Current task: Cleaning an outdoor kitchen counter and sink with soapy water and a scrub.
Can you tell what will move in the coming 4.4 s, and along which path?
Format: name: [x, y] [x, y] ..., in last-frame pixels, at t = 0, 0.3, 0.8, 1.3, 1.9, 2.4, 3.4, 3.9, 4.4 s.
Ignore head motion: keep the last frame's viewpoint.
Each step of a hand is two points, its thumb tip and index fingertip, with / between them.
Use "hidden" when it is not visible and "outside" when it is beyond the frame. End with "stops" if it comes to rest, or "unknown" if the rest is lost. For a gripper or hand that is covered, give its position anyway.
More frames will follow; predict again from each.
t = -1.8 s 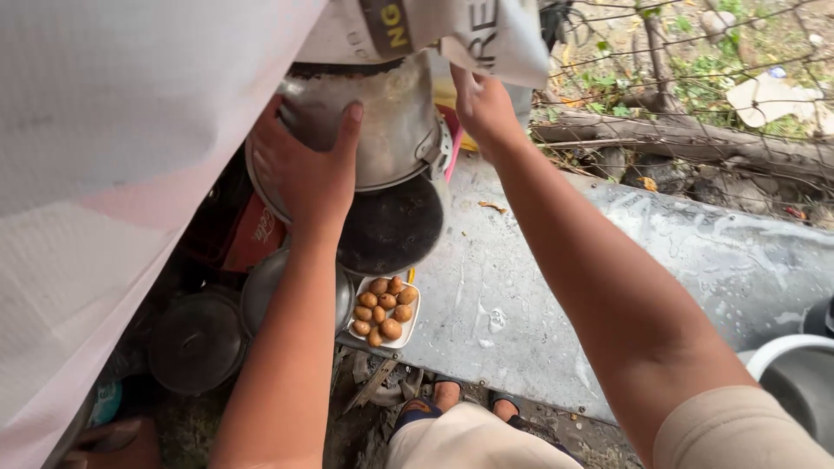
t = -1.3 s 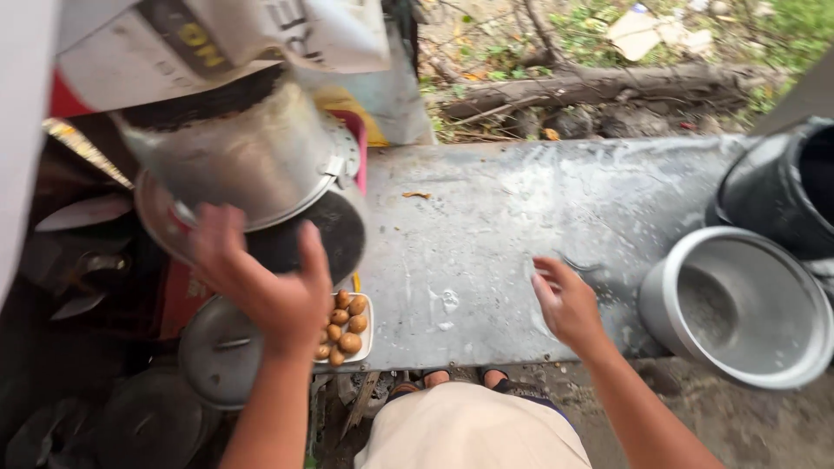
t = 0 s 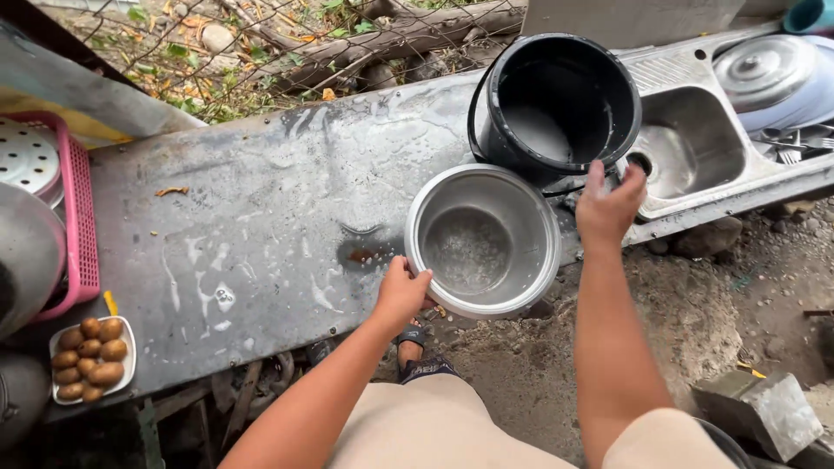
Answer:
silver rice cooker pot with scorched bottom: [482, 242] [449, 264] [332, 322] [144, 442] outside outside outside outside outside
left hand: [430, 269]/[421, 267] [380, 274]/[384, 272] [387, 400]/[366, 344] [159, 374]/[201, 371] outside outside outside outside outside
right hand: [594, 163]/[628, 165] [523, 270]/[513, 272] [441, 282]/[430, 271] [437, 327]/[435, 322] [192, 415]/[213, 397] [215, 412]/[241, 396] [317, 388]/[334, 379] [218, 403]/[231, 395] [167, 412]/[184, 403]

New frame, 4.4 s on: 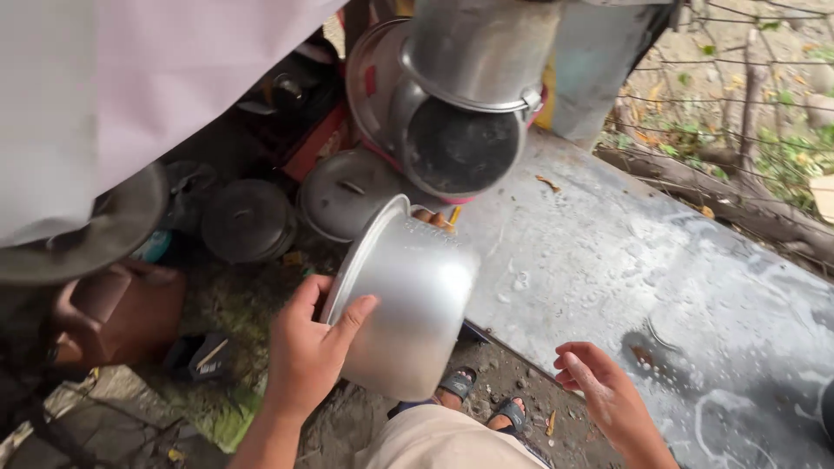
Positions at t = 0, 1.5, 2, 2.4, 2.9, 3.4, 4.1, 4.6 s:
silver rice cooker pot with scorched bottom: [401, 300] [213, 191] [216, 205] [279, 224] stops
black plastic bucket: [827, 410] [827, 410] [827, 410] [827, 410] [827, 410] [827, 410] outside outside
left hand: [366, 294]/[349, 293] [197, 267]/[223, 267] [199, 271]/[216, 268] unknown

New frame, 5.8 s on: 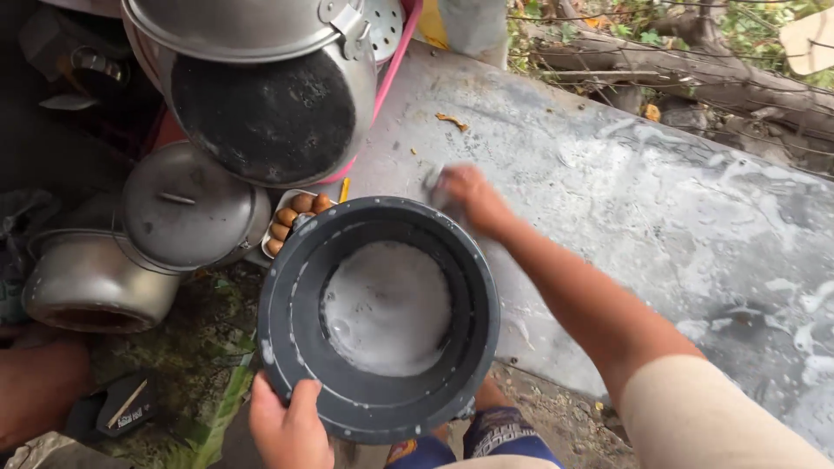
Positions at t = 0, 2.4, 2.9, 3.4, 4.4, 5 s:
black plastic bucket: [378, 319] hidden hidden [378, 319] [361, 300] [417, 289]
dark steel wool scrubber: [440, 190] [505, 134] [516, 84] [528, 110] [526, 146] [657, 227]
right hand: [456, 198]/[444, 177] [505, 132]/[499, 130] [517, 100]/[511, 99] [520, 118]/[522, 109] [518, 166]/[498, 152] [605, 245]/[598, 235]

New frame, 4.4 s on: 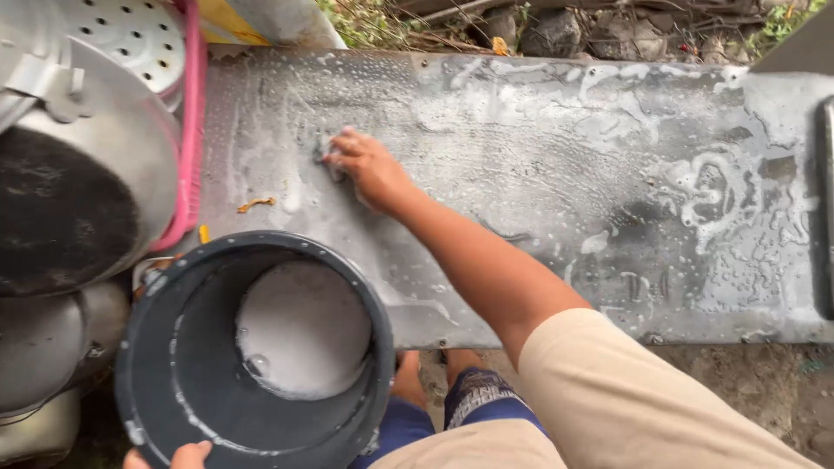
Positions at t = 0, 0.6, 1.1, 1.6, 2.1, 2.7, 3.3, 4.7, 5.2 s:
black plastic bucket: [258, 354] [273, 348] [316, 320] [416, 294] [510, 313] [438, 346] [219, 356] [490, 263] [574, 243]
dark steel wool scrubber: [331, 156] [465, 214] [735, 235] [558, 262] [450, 280] [455, 269] [460, 258] [778, 278] [762, 290]
left hand: [186, 450]/[155, 440] [234, 435]/[208, 414] [281, 408]/[253, 376] [351, 343]/[339, 328] [437, 322]/[421, 312] [357, 350]/[348, 341] [131, 416]/[118, 412] [437, 317]/[427, 303] [524, 278]/[516, 270]
right hand: [364, 163]/[334, 154] [477, 223]/[467, 215] [710, 220]/[718, 212] [579, 275]/[564, 261] [470, 308]/[449, 286] [432, 296]/[422, 285] [463, 265]/[468, 240] [745, 283]/[739, 271] [752, 288]/[749, 277]

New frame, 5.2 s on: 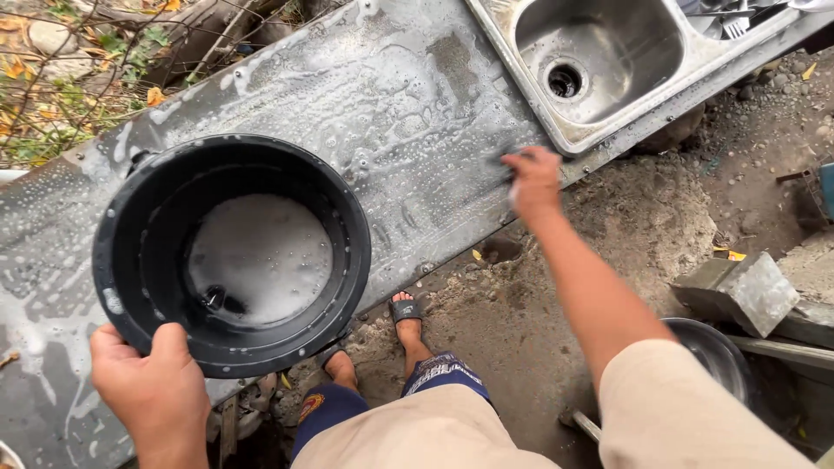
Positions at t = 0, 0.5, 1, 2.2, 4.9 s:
black plastic bucket: [232, 257] [244, 270] [123, 415] outside hidden
dark steel wool scrubber: [513, 173] [439, 190] [254, 275] outside outside
white square dish of small brown fruit: [8, 459] [8, 459] [8, 459] [8, 459] [400, 386]
left hand: [169, 325]/[153, 324] [172, 337]/[154, 328] outside outside unknown
right hand: [506, 175]/[497, 167] [446, 195]/[434, 188] [283, 269]/[270, 259] [13, 416]/outside outside/[424, 463]

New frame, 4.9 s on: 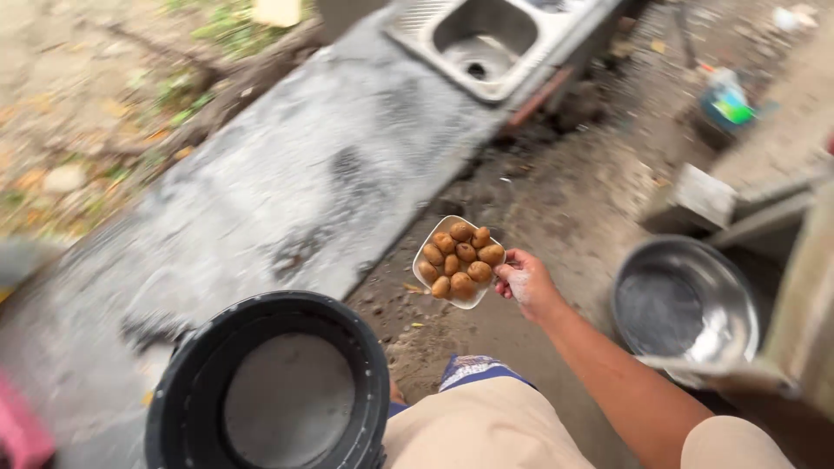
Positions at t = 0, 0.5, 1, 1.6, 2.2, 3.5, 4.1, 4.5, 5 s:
black plastic bucket: hidden hidden [463, 326] [411, 352] outside outside outside outside outside
dark steel wool scrubber: [154, 334] [154, 334] [154, 334] [154, 334] [154, 334] outside [64, 466] [215, 260] [161, 386]
white square dish of small brown fruit: [459, 261] [723, 354] [795, 381] hidden hidden hidden hidden hidden hidden
right hand: [496, 267]/[493, 263] [766, 396]/[773, 396] [819, 413]/[814, 420] [512, 306]/[502, 290] [292, 330]/[268, 306] outside [124, 444]/[92, 451] [238, 274]/[228, 261] [204, 369]/[174, 382]

